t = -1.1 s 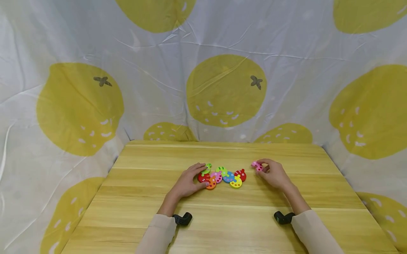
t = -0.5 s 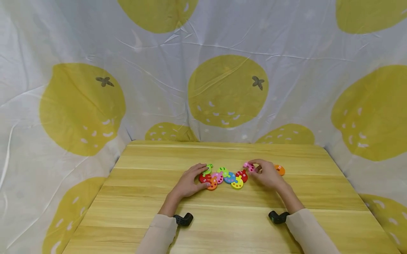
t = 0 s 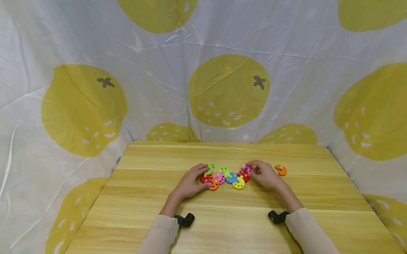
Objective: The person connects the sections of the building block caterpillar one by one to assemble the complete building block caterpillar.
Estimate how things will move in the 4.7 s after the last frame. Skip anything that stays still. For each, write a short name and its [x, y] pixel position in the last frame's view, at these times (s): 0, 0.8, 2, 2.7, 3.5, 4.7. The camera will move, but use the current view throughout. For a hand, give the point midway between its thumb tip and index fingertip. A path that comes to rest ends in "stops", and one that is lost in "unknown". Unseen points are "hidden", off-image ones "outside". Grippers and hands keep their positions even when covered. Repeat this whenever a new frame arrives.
orange caterpillar tail block: [281, 170] [281, 170] [282, 170] [283, 175] [271, 174] [258, 175]
right hand: [244, 171] [244, 174] [277, 171] [276, 175] [264, 176] [251, 177]

